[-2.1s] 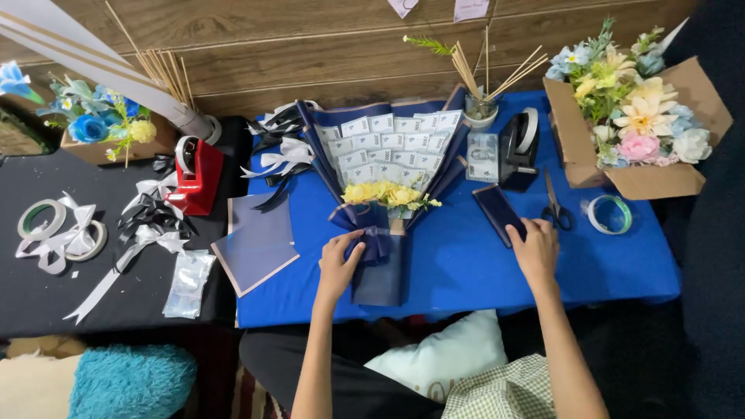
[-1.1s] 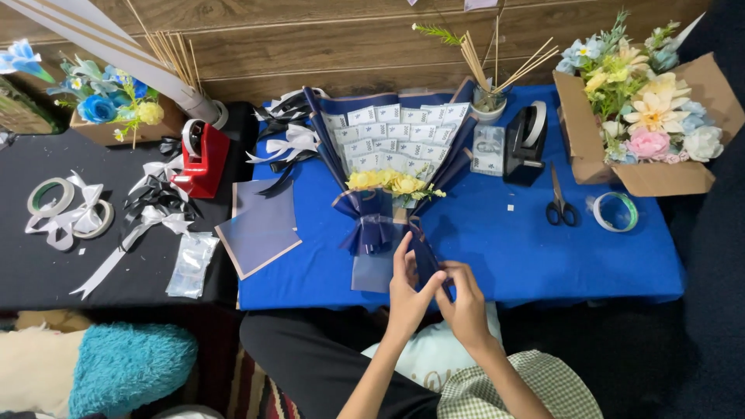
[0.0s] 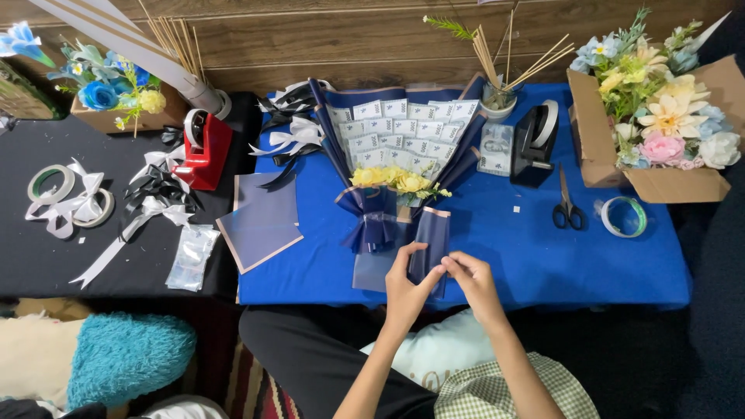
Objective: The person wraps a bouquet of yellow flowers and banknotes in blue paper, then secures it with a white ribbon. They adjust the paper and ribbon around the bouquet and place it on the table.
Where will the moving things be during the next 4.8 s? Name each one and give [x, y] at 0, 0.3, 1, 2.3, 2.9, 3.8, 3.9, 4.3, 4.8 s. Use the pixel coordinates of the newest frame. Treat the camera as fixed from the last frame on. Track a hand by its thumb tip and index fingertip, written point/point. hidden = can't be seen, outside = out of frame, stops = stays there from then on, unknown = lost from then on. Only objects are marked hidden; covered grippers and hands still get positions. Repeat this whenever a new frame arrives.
folded navy wrapping paper sheet: [432, 248] [432, 249] [423, 258] [424, 263] [417, 240] [406, 226] stops
left hand: [444, 264]/[426, 245] [432, 259]/[424, 247] [410, 269]/[414, 251] [418, 266]/[417, 259] [406, 238]/[406, 239] [397, 222]/[391, 214] stops
right hand: [444, 258]/[438, 267] [437, 261]/[438, 268] [426, 266]/[430, 268] [419, 266]/[422, 252] [417, 242]/[420, 247] [412, 228]/[418, 231] stops

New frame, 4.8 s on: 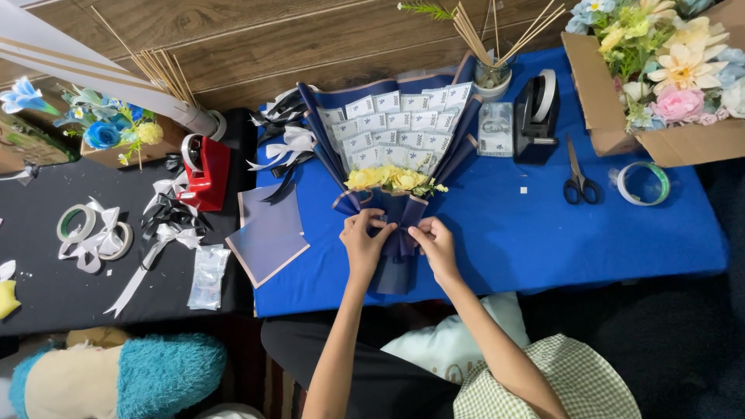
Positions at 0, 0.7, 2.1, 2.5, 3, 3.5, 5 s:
left hand: [395, 227]/[384, 217] [396, 223]/[381, 211] [403, 227]/[395, 219] [402, 227]/[396, 215] [401, 229]/[397, 217] [404, 231]/[406, 217] [400, 232]/[409, 219]

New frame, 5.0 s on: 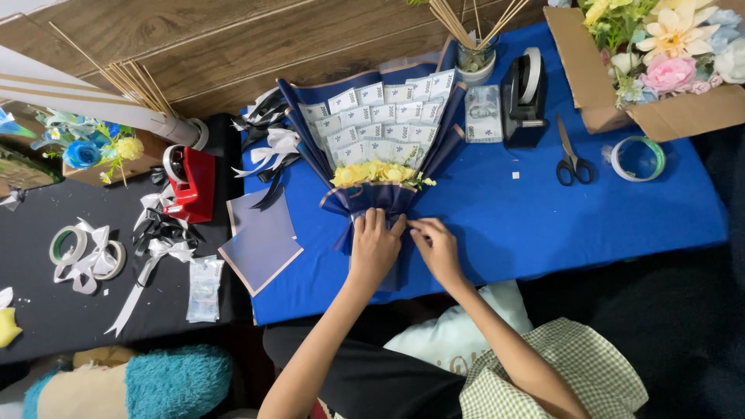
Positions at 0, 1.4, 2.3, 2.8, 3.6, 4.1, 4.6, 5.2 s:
right hand: [411, 230]/[409, 221] [417, 190]/[417, 190] [525, 163]/[527, 155] [540, 111]/[536, 113] [531, 132]/[529, 138] [537, 140]/[541, 150] [439, 221]/[432, 216] [407, 223]/[411, 179]

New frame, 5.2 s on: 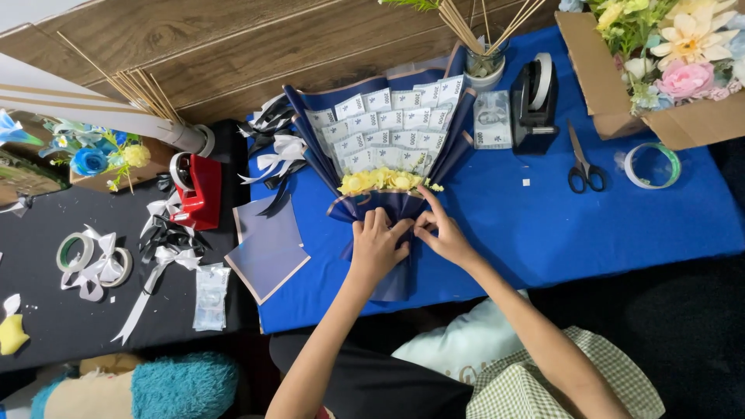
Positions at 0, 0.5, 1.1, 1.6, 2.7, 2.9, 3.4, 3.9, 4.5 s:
right hand: [414, 229]/[418, 185] [410, 226]/[419, 177] [404, 228]/[412, 174] [399, 227]/[406, 162] [416, 236]/[405, 225] [420, 235]/[407, 223] [430, 234]/[416, 221] [425, 237]/[409, 221] [420, 243]/[399, 226]

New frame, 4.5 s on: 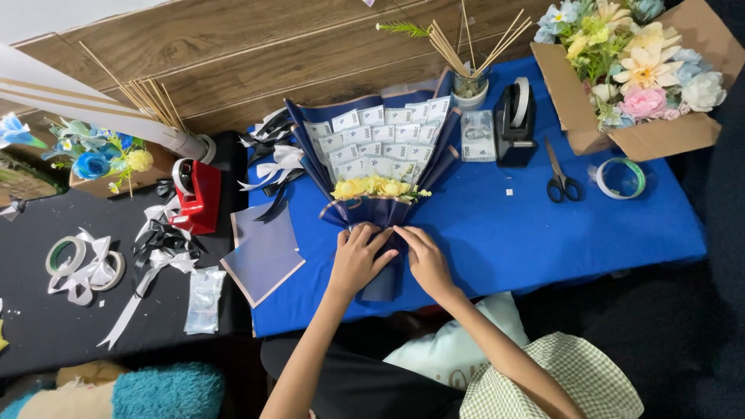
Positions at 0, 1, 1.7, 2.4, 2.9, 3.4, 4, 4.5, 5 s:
left hand: [396, 253]/[390, 233] [386, 255]/[381, 238] [385, 257]/[382, 237] [386, 248]/[383, 227] [385, 249]/[383, 226] [382, 248]/[383, 226] [381, 248]/[384, 225] [387, 249]/[389, 231] [387, 249]/[389, 232]
right hand: [411, 244]/[392, 228] [412, 254]/[392, 228] [405, 261]/[393, 227] [403, 265]/[394, 226] [405, 264]/[394, 227] [405, 265]/[394, 228] [406, 265]/[394, 227] [429, 245]/[427, 213] [529, 132]/[529, 147]

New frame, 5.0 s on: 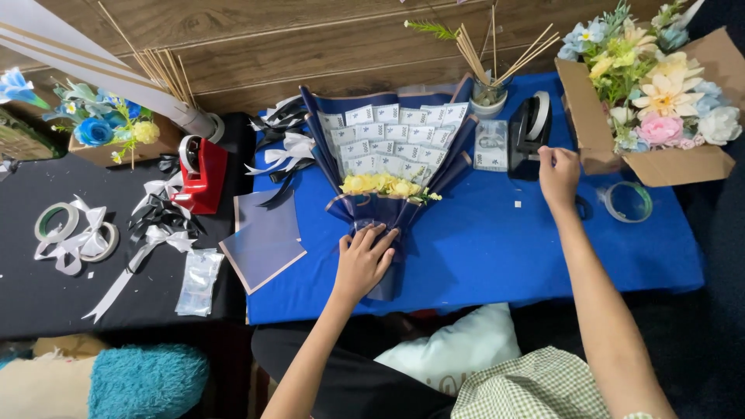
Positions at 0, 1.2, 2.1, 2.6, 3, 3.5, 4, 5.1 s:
folded navy wrapping paper sheet: [397, 223] [398, 224] [391, 221] [388, 230] [389, 237] [388, 237] hidden [392, 218]
left hand: [394, 248]/[397, 231] [394, 250]/[397, 232] [387, 246]/[384, 235] stops
right hand: [543, 146]/[541, 160] [537, 173]/[540, 178] [403, 224]/[394, 195] [382, 226]/[361, 188] [378, 222]/[355, 188] [377, 223]/[351, 186] [377, 221]/[347, 186] [406, 234]/[383, 222]

